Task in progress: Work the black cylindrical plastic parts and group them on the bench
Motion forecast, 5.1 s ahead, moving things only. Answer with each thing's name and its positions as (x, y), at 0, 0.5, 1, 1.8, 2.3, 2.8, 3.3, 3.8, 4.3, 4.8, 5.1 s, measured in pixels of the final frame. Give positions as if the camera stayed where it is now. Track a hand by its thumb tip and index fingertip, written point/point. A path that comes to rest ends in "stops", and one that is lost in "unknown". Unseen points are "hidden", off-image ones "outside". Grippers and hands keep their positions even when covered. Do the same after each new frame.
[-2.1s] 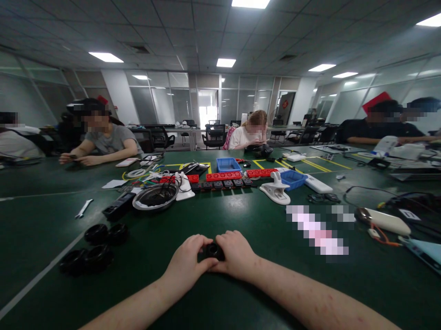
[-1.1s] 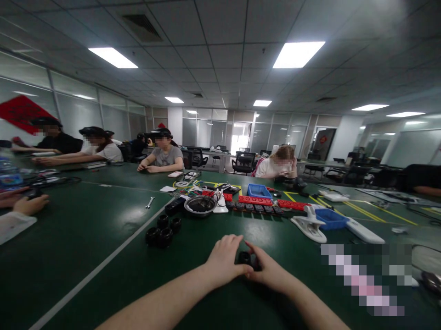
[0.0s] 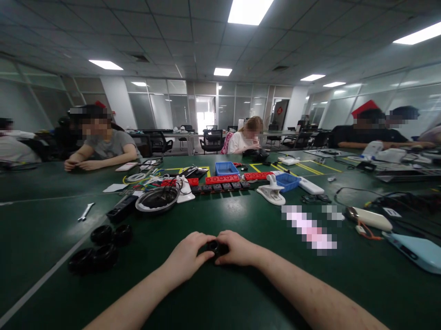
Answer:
left hand: (212, 253)/(219, 242) (211, 252)/(211, 243) (212, 256)/(211, 247) (211, 253)/(210, 246) (211, 257)/(213, 247) (211, 259)/(214, 250) (213, 257)/(210, 249) (213, 268)/(214, 252) (211, 261)/(212, 247) stops
right hand: (216, 267)/(216, 252) (204, 266)/(213, 247) (206, 267)/(216, 252) (205, 263)/(216, 251) (210, 270)/(216, 254) (214, 271)/(211, 256) (209, 265)/(214, 253) (217, 273)/(214, 261) (208, 271)/(208, 249) (207, 266)/(214, 252) (211, 272)/(207, 251)

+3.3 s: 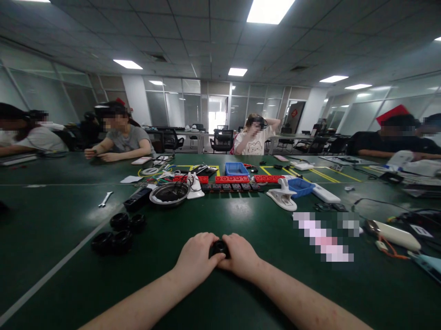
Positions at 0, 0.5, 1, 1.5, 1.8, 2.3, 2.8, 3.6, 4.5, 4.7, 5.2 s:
left hand: (221, 254)/(219, 246) (221, 264)/(223, 249) (220, 257)/(221, 244) (220, 255)/(219, 244) (219, 255)/(222, 244) (222, 258)/(221, 246) (218, 256)/(224, 238) (218, 256)/(226, 244) (221, 252)/(215, 247) (221, 253)/(220, 244) (221, 259)/(220, 233)
right hand: (217, 261)/(222, 251) (224, 270)/(222, 258) (216, 267)/(216, 246) (215, 262)/(222, 250) (219, 269)/(215, 248) (218, 268)/(221, 253) (225, 264)/(221, 255) (223, 265)/(225, 254) (216, 258)/(223, 248) (216, 264)/(220, 243) (229, 283)/(219, 238)

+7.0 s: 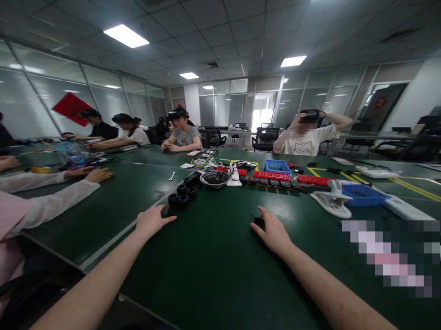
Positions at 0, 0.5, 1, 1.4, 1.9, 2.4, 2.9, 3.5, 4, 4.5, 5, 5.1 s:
black plastic ring collar: (167, 212) (169, 213) (176, 204) (186, 211) (174, 217) (173, 215) stops
small black plastic cylinder: (259, 223) (259, 222) (259, 223) (259, 223) (259, 223) (259, 223) (259, 223) (209, 218) (165, 208) (167, 209) stops
left hand: (175, 216)/(167, 208) (178, 218)/(168, 207) (182, 207)/(174, 199) (193, 213)/(192, 203) (180, 221)/(180, 214) (176, 212)/(163, 197) (243, 228)/(243, 209) (211, 224)/(217, 209) (170, 211)/(167, 203) (175, 212)/(174, 204) stops
right hand: (254, 223)/(258, 208) (260, 214)/(264, 205) (279, 216)/(271, 200) (277, 216)/(272, 205) (275, 216)/(272, 202) (271, 213)/(271, 197) (279, 215)/(277, 194) (268, 207)/(261, 209) (265, 213)/(265, 212) (263, 215)/(262, 216) stops

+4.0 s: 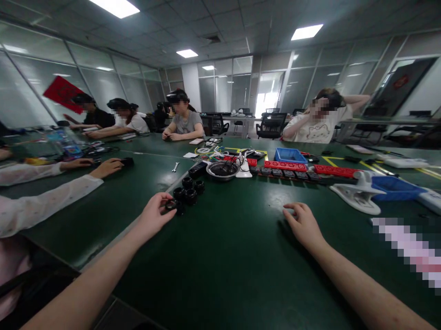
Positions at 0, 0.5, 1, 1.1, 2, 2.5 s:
left hand: (177, 209)/(173, 199) (182, 209)/(180, 199) (183, 208)/(183, 199) (181, 208)/(182, 199) (184, 192)/(190, 193) (205, 183)/(202, 175)
right hand: (284, 210)/(283, 208) (282, 213)/(280, 213) (281, 214)/(279, 215) (281, 215)/(279, 215) (295, 207)/(291, 223) (281, 213)/(283, 203)

